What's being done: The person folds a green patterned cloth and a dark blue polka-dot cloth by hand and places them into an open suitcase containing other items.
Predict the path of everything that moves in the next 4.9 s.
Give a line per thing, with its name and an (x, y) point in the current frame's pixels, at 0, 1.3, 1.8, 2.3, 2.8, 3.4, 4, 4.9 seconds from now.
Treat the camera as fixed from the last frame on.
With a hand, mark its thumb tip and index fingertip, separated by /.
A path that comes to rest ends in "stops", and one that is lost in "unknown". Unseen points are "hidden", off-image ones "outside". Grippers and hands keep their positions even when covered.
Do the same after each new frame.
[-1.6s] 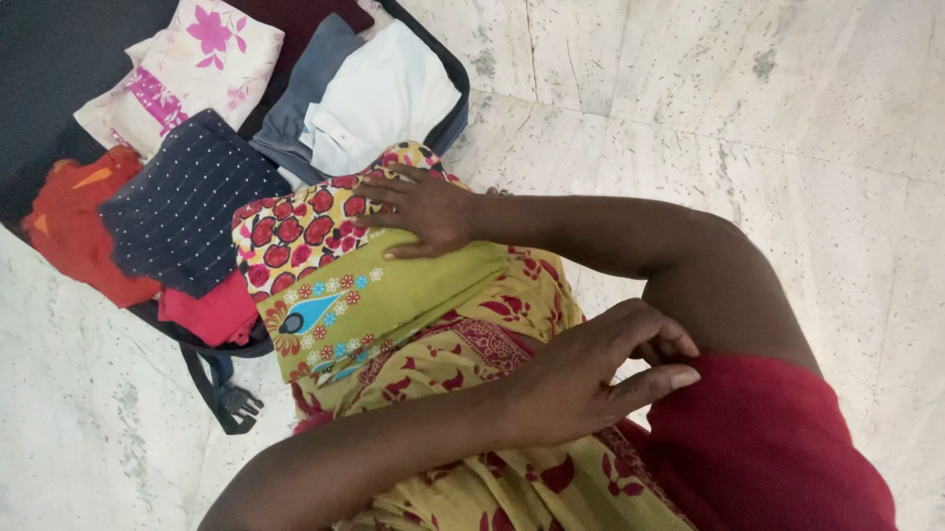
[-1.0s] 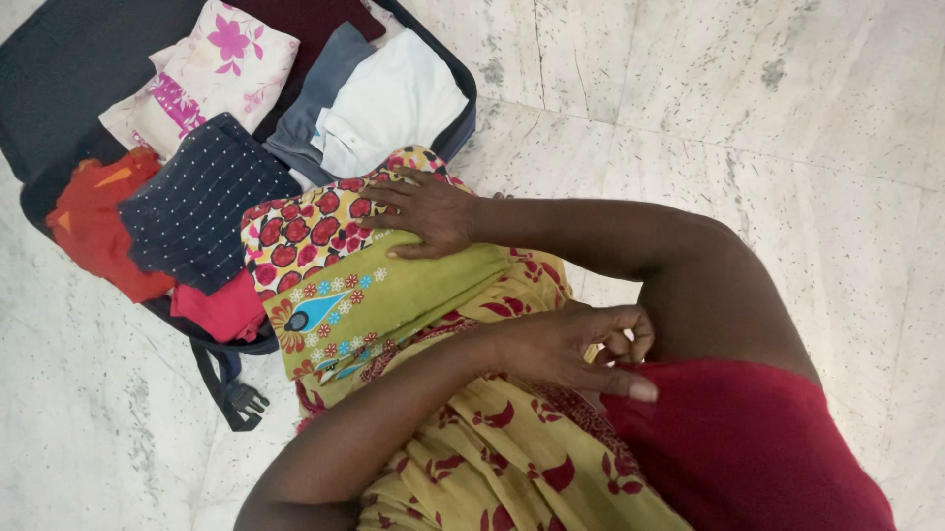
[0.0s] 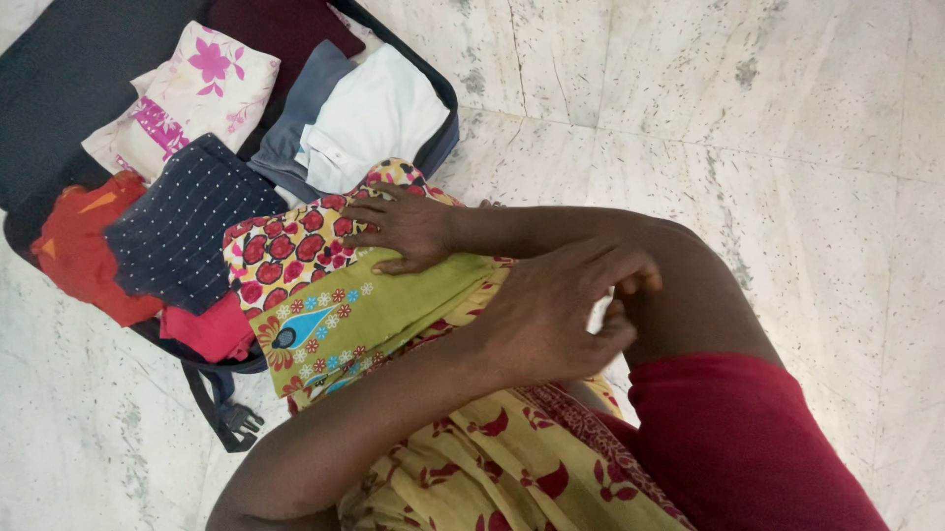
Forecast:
green and red patterned cloth: (349, 276) (340, 272) (340, 272) (280, 319) (273, 336) (258, 318) (285, 308) (277, 312)
left hand: (608, 317)/(633, 296) (501, 477)/(524, 433) (386, 380)/(393, 336) (341, 323)/(323, 296) (292, 296)/(261, 275) (337, 245)/(296, 223) (258, 241)/(239, 227) (289, 252)/(265, 231)
right hand: (380, 271)/(347, 244) (578, 371)/(565, 359) (707, 486)/(671, 472) (468, 273)/(463, 263) (361, 243)/(361, 206) (315, 259)/(297, 223) (337, 208)/(334, 184) (337, 230)/(330, 194)

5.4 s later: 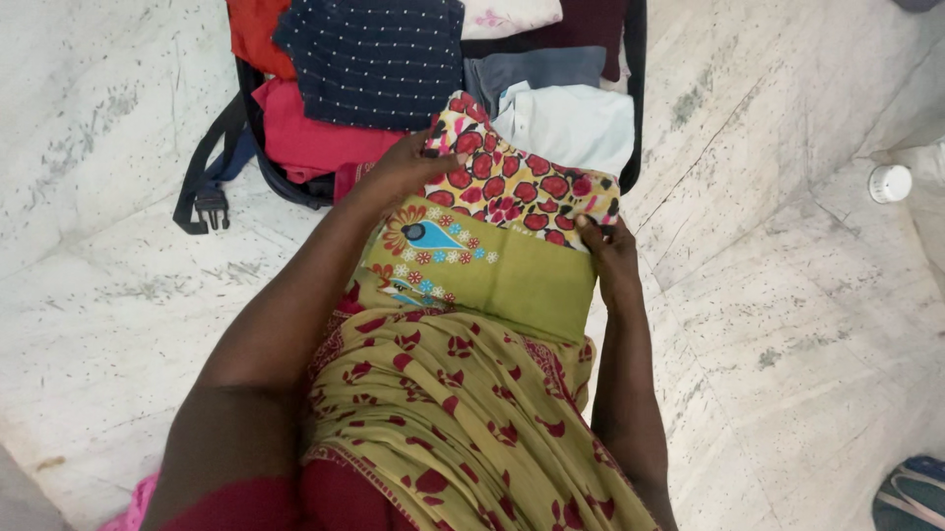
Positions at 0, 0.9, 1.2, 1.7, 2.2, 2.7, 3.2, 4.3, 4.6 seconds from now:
green and red patterned cloth: (487, 224) (488, 234) (497, 229) (494, 231) (502, 227) (496, 227) (505, 246) (510, 252) (506, 254)
left hand: (464, 160)/(460, 144) (511, 228)/(505, 182) (513, 260)/(504, 212) (431, 171)/(400, 127) (498, 206)/(491, 164) (442, 162)/(419, 124) (497, 217)/(489, 177) (510, 225)/(499, 186) (472, 189)/(455, 163)
right hand: (580, 220)/(582, 210) (562, 256)/(555, 217) (508, 256)/(527, 216) (594, 244)/(623, 235) (534, 219)/(556, 192) (591, 224)/(619, 211) (532, 233)/(550, 207) (527, 233)/(545, 205) (579, 224)/(578, 220)

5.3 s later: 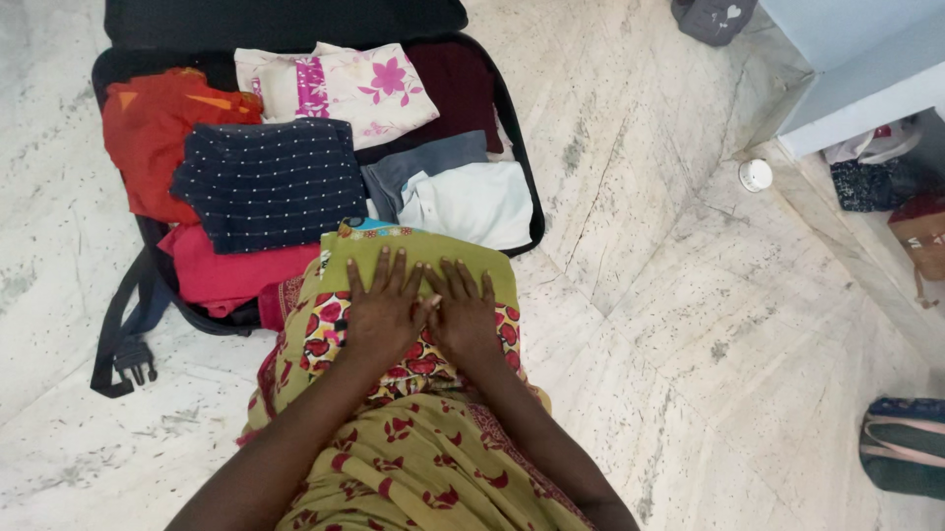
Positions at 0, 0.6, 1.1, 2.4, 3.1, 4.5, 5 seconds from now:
green and red patterned cloth: (416, 310) (417, 319) (413, 310) (413, 301) (414, 288) (419, 288) (471, 151)
left hand: (431, 297)/(415, 262) (348, 259)/(329, 247) (435, 305)/(415, 264) (439, 302)/(424, 261) (335, 233)/(316, 230) (374, 274)/(350, 258) (402, 178)/(376, 144)
right hand: (430, 300)/(431, 267) (509, 277)/(499, 274) (422, 305)/(432, 265) (427, 309)/(433, 271) (513, 252)/(504, 244) (496, 302)/(518, 271) (576, 164)/(606, 132)

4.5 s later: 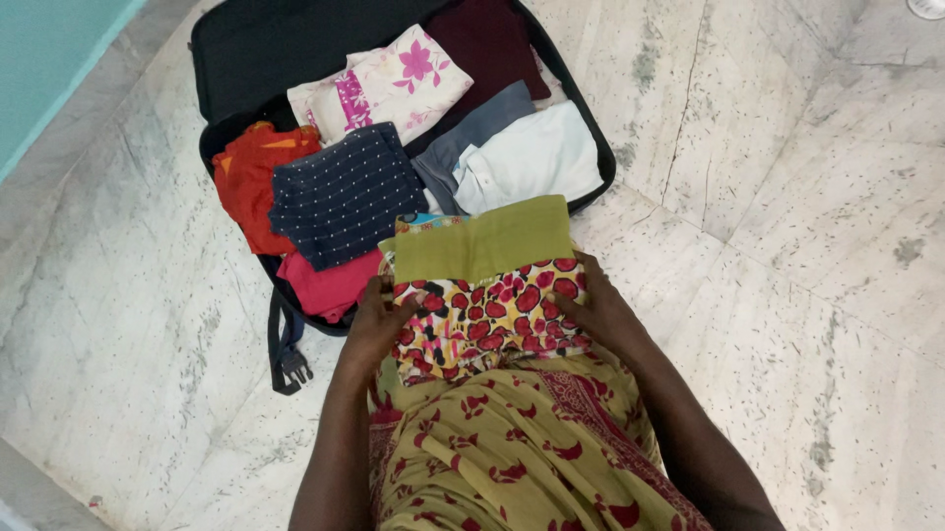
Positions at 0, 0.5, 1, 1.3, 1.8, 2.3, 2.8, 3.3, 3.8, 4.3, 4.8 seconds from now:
green and red patterned cloth: (484, 288) (503, 136) (475, 152) stops
dark blue polka-dot cloth: (347, 195) (347, 195) (347, 195) (347, 195) (347, 195) (347, 195) (334, 217) (353, 248) (449, 359) (447, 343) (452, 336)
left hand: (421, 295)/(401, 282) (420, 198)/(391, 171) (328, 314)/(326, 300) (253, 355)/(246, 348) (263, 442)/(262, 440) (333, 268)/(311, 270) (336, 230)/(325, 220) (383, 202)/(383, 184) (437, 419)/(434, 404) (478, 345)/(448, 298) (419, 293)/(377, 270)
right hand: (549, 295)/(570, 253) (604, 120)/(634, 69) (556, 210)/(562, 191) (515, 240)/(522, 225) (546, 243)/(557, 238) (602, 247)/(612, 242) (604, 248)/(605, 243) (428, 304)/(429, 244) (556, 409)/(512, 363) (468, 323)/(467, 281) (517, 266)/(538, 227)

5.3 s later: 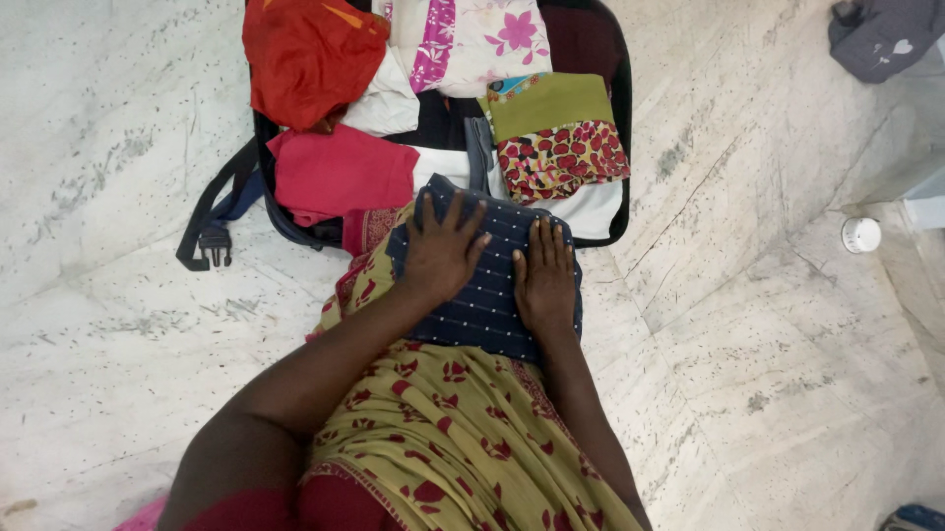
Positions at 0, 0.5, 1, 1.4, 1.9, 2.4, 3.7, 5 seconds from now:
dark blue polka-dot cloth: (487, 271) (481, 271) (472, 276) (478, 276) (484, 271) (482, 272) (509, 269) (517, 256)
left hand: (489, 240)/(482, 205) (514, 256)/(495, 205) (460, 224)/(450, 193) (495, 243)/(466, 188) (495, 256)/(493, 213) (451, 202)/(427, 193) (441, 275)/(464, 261) (523, 239)/(514, 199)
right hand: (520, 251)/(542, 222) (528, 250)/(547, 218) (534, 245)/(554, 224) (536, 255)/(566, 229) (505, 259)/(532, 230) (537, 240)/(568, 238) (582, 314)/(548, 290) (506, 233)/(526, 203)

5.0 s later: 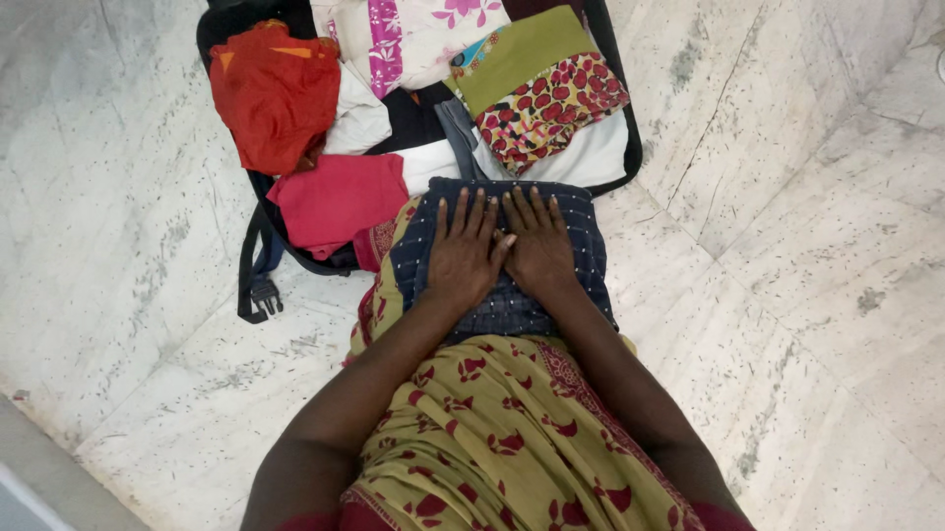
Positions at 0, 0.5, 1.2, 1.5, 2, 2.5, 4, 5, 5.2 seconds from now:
dark blue polka-dot cloth: (502, 258) (505, 266) (507, 255) (513, 263) (530, 254) (515, 209) (522, 262) stops
left hand: (511, 234)/(492, 195) (458, 205)/(450, 184) (505, 230)/(485, 192) (479, 238)/(413, 191) (457, 283)/(431, 224) (424, 131)/(394, 44) (503, 235)/(484, 194) (482, 212)/(467, 177) (474, 207)/(447, 170)
right hand: (497, 232)/(508, 193) (563, 200)/(567, 186) (516, 225)/(524, 192) (537, 189)/(567, 174) (559, 213)/(584, 187) (601, 248)/(624, 195) (582, 223)/(586, 215) (555, 213)/(570, 192) (579, 217)/(595, 210)

